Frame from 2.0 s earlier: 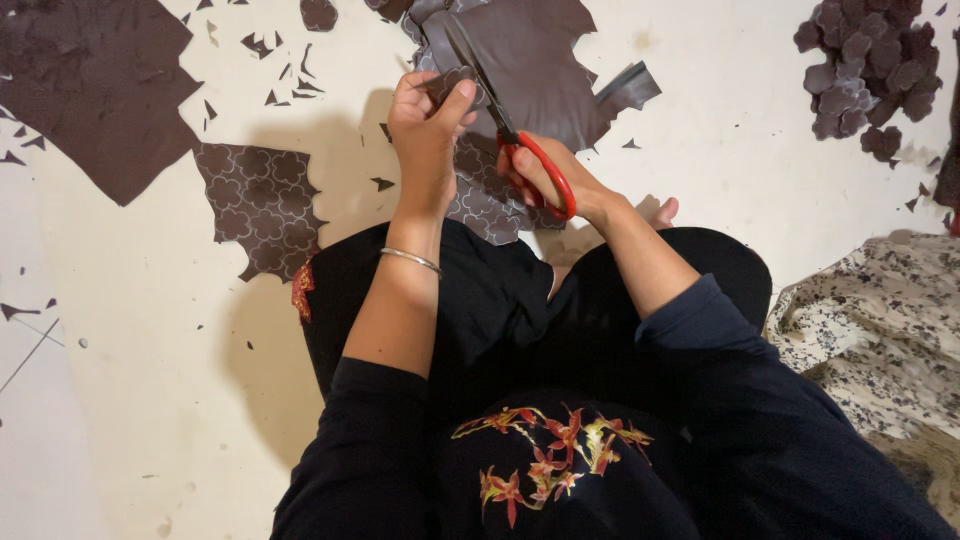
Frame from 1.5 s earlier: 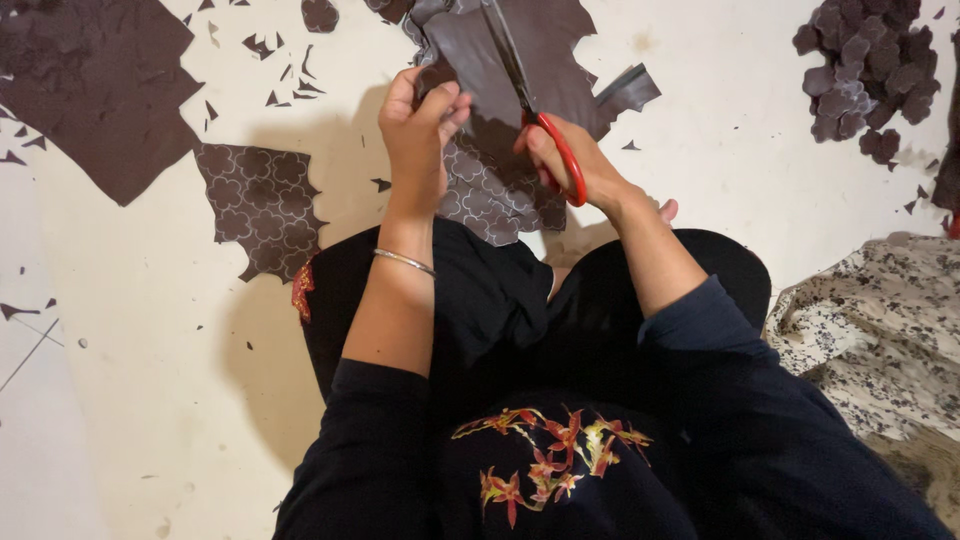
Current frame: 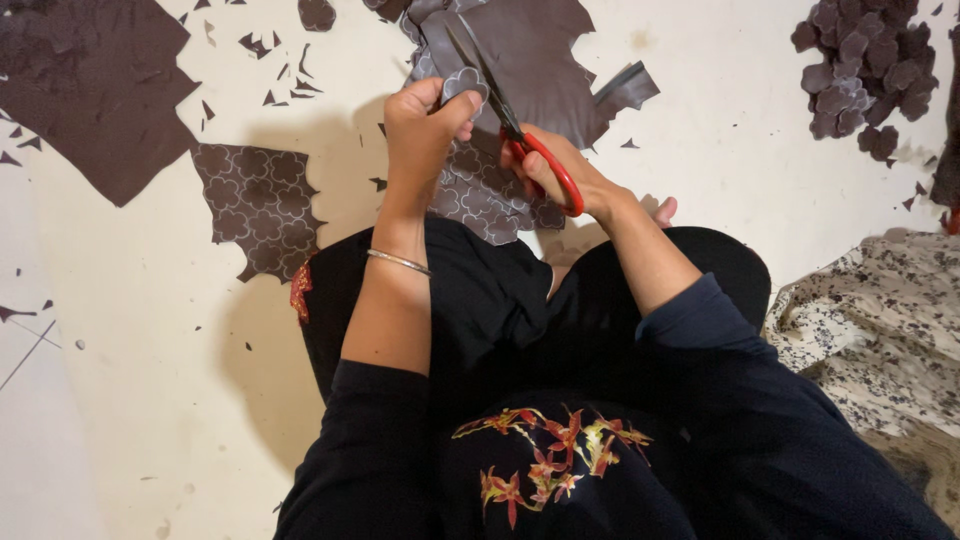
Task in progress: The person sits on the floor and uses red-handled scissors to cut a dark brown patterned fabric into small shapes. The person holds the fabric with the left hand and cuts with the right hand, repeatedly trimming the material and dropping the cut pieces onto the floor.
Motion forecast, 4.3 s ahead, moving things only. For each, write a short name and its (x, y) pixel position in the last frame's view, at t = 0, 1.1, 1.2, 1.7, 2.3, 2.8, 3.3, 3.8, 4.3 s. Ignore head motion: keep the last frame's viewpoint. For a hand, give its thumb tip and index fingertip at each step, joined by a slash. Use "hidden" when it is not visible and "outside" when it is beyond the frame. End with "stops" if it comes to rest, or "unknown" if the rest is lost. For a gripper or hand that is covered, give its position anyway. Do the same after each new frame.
red-handled scissors: (516, 133) (518, 138) (518, 138) (536, 110) (565, 85) (538, 117) (521, 134) (522, 132) (528, 131)
small brown flower-shaped fabric piece: (463, 87) (459, 87) (457, 87) (428, 81) (519, 126) (476, 104) (473, 102) (477, 99) (467, 101)
left hand: (473, 94)/(475, 100) (473, 84)/(471, 89) (473, 85)/(472, 89) (434, 87)/(443, 69) (495, 105)/(508, 104) (475, 99)/(479, 90) (479, 90)/(482, 100) (481, 88)/(485, 94) (477, 86)/(477, 90)
right hand: (540, 159)/(512, 166) (547, 159)/(529, 178) (545, 161)/(530, 177) (526, 135)/(521, 141) (532, 127)/(536, 123) (529, 135)/(523, 136) (522, 159)/(508, 155) (539, 151)/(511, 167) (542, 148)/(535, 170)

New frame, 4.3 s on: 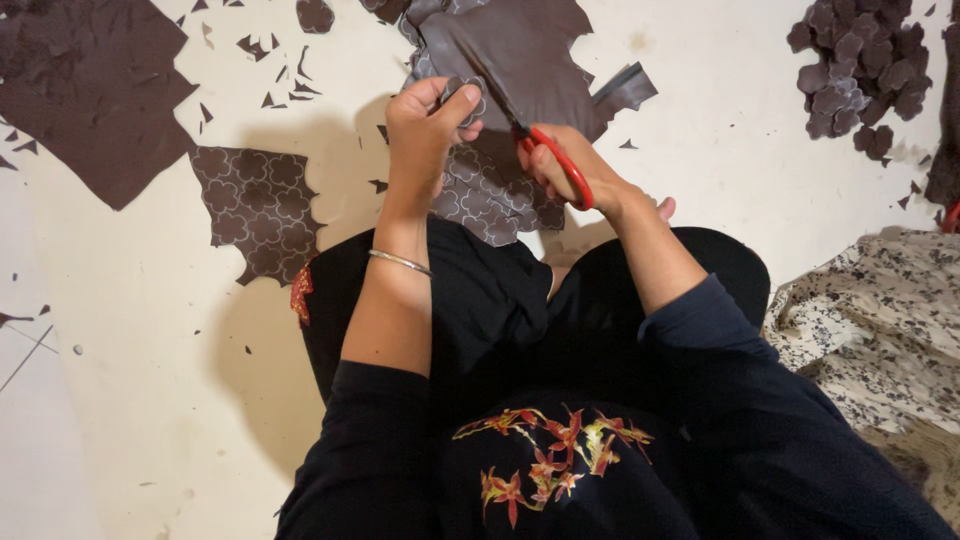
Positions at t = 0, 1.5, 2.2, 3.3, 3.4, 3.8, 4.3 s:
red-handled scissors: (525, 131) (517, 134) (524, 135) (543, 96) (542, 95) (544, 94) (514, 134)
left hand: (473, 86)/(473, 90) (470, 83)/(475, 91) (471, 86)/(472, 95) (473, 100)/(472, 91) (482, 105)/(480, 96) (479, 103)/(479, 92) (476, 95)/(470, 82)
right hand: (538, 148)/(532, 169) (541, 148)/(515, 177) (549, 154)/(536, 175) (517, 126)/(522, 122) (518, 126)/(522, 119) (536, 112)/(518, 124) (529, 159)/(500, 161)

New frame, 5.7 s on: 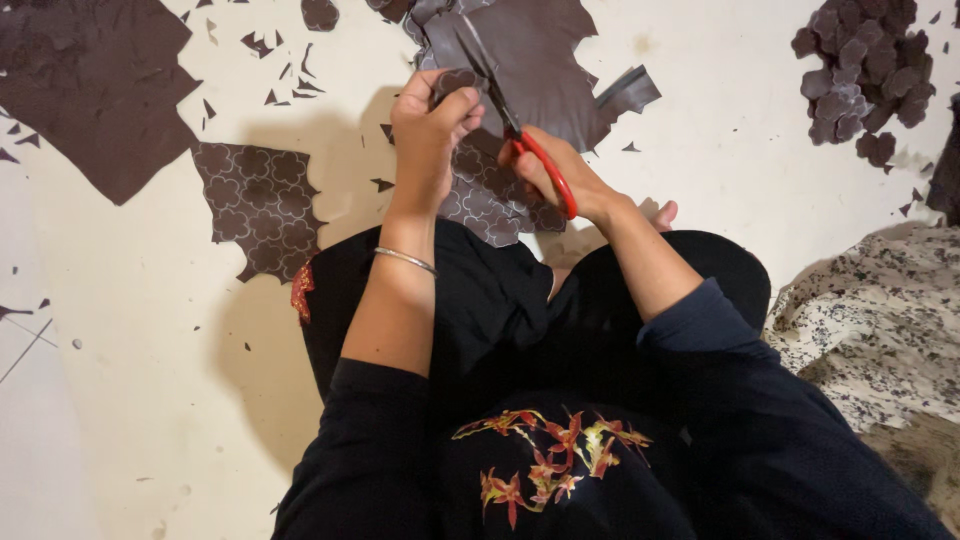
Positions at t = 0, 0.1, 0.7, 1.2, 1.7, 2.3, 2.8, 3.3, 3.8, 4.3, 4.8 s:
red-handled scissors: (514, 132) (514, 132) (512, 139) (513, 139) (512, 141) (515, 138) (518, 140) (517, 138) (517, 137) (517, 137) (534, 122)
small brown flower-shaped fabric piece: (456, 89) (457, 90) (452, 86) (452, 86) (459, 92) (467, 95) (470, 96) (471, 98) (472, 99) (473, 99) (442, 88)
left hand: (468, 89)/(463, 78) (469, 89)/(464, 79) (463, 82)/(457, 76) (463, 85)/(456, 80) (471, 90)/(466, 82) (481, 94)/(473, 87) (482, 96)/(475, 90) (482, 96)/(475, 92) (483, 98)/(479, 96) (485, 102)/(480, 98) (450, 91)/(451, 77)
right hand: (524, 158)/(510, 164) (529, 151)/(514, 166) (515, 165)/(506, 167) (520, 172)/(505, 164) (521, 167)/(519, 175) (534, 154)/(507, 173) (541, 149)/(504, 174) (542, 154)/(521, 180) (543, 154)/(517, 180) (543, 150)/(510, 180) (517, 153)/(535, 145)

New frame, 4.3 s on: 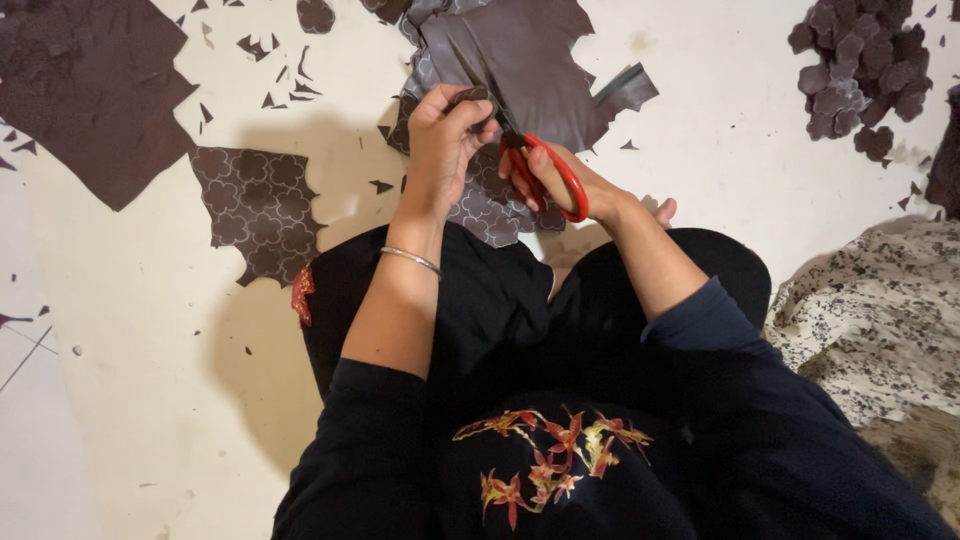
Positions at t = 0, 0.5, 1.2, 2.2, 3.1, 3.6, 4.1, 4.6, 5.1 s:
red-handled scissors: (514, 137) (531, 122) (572, 77) (540, 95) (522, 120) (531, 108) (554, 82) (571, 66) (587, 53)
small brown flower-shaped fabric piece: (470, 99) (438, 88) (517, 124) (470, 106) (467, 95) (465, 97) (509, 139) (491, 131) hidden
left hand: (482, 102)/(477, 97) (447, 91)/(447, 77) (507, 132)/(504, 119) (471, 98)/(473, 72) (449, 91)/(440, 52) (454, 100)/(442, 55) (492, 113)/(502, 101) (482, 128)/(479, 121) unknown
right hand: (540, 150)/(508, 179) (514, 153)/(532, 144) (529, 115)/(542, 104) (515, 113)/(522, 129) (514, 135)/(521, 158) (516, 124)/(524, 133) (515, 118)/(533, 101) (535, 83)/(553, 87) (566, 53)/(553, 73)

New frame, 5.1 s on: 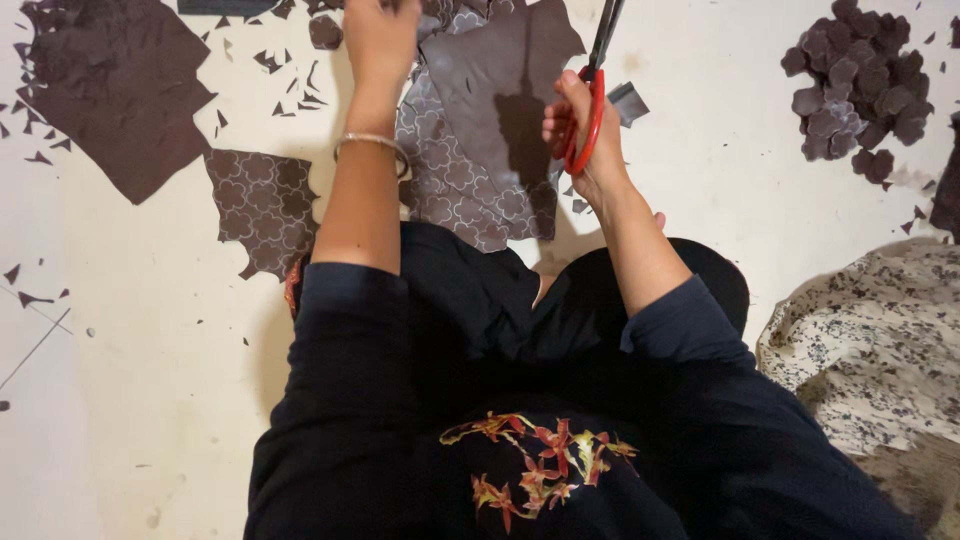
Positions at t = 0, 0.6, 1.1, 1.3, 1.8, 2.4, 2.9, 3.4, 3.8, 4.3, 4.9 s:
red-handled scissors: (593, 75) (569, 79) (533, 94) (518, 116) (510, 146) (513, 148) stops
small brown flower-shaped fabric piece: hidden (439, 102) (481, 132) (455, 129) (458, 114) (461, 113) (457, 111) (461, 114) stops
right hand: (572, 74)/(560, 93) (533, 97)/(533, 95) (499, 136)/(503, 118) (499, 133)/(504, 138) (496, 172)/(503, 163) (511, 166)/(511, 178) (515, 166)/(513, 181) (515, 170)/(520, 183) (519, 166)/(505, 180) (523, 165)/(524, 185) (523, 161)/(531, 186)

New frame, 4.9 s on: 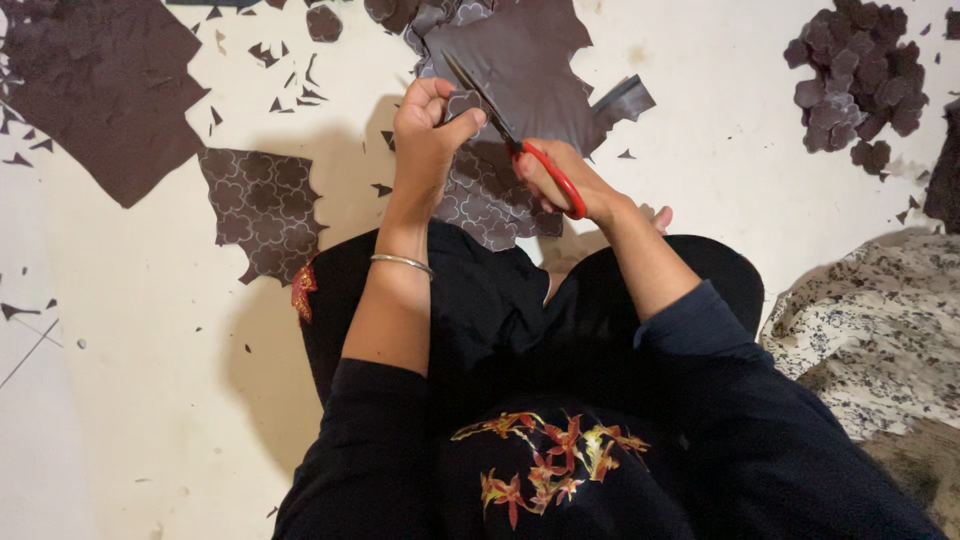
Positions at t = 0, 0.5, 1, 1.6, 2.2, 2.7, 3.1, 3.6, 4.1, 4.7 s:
red-handled scissors: (514, 144) (527, 129) (525, 140) (526, 140) (529, 142) (530, 146) (537, 128) (537, 126) (530, 134) (527, 141)
small brown flower-shaped fabric piece: (463, 110) (457, 109) (468, 104) (474, 113) (474, 112) (477, 116) (479, 119) (505, 141) (478, 109) (477, 108)
left hand: (479, 113)/(456, 92) (471, 105)/(471, 98) (484, 108)/(481, 105) (491, 113)/(484, 118) (487, 104)/(487, 115) (491, 107)/(489, 119) (495, 116)/(494, 117) (513, 139)/(513, 130) (484, 106)/(486, 85) (486, 106)/(464, 64)
right hand: (522, 156)/(529, 180) (518, 147)/(513, 153) (521, 162)/(512, 162) (527, 164)/(521, 169) (535, 157)/(534, 175) (542, 158)/(531, 181) (538, 145)/(535, 161) (524, 152)/(532, 148) (522, 156)/(518, 153) (523, 157)/(512, 165)

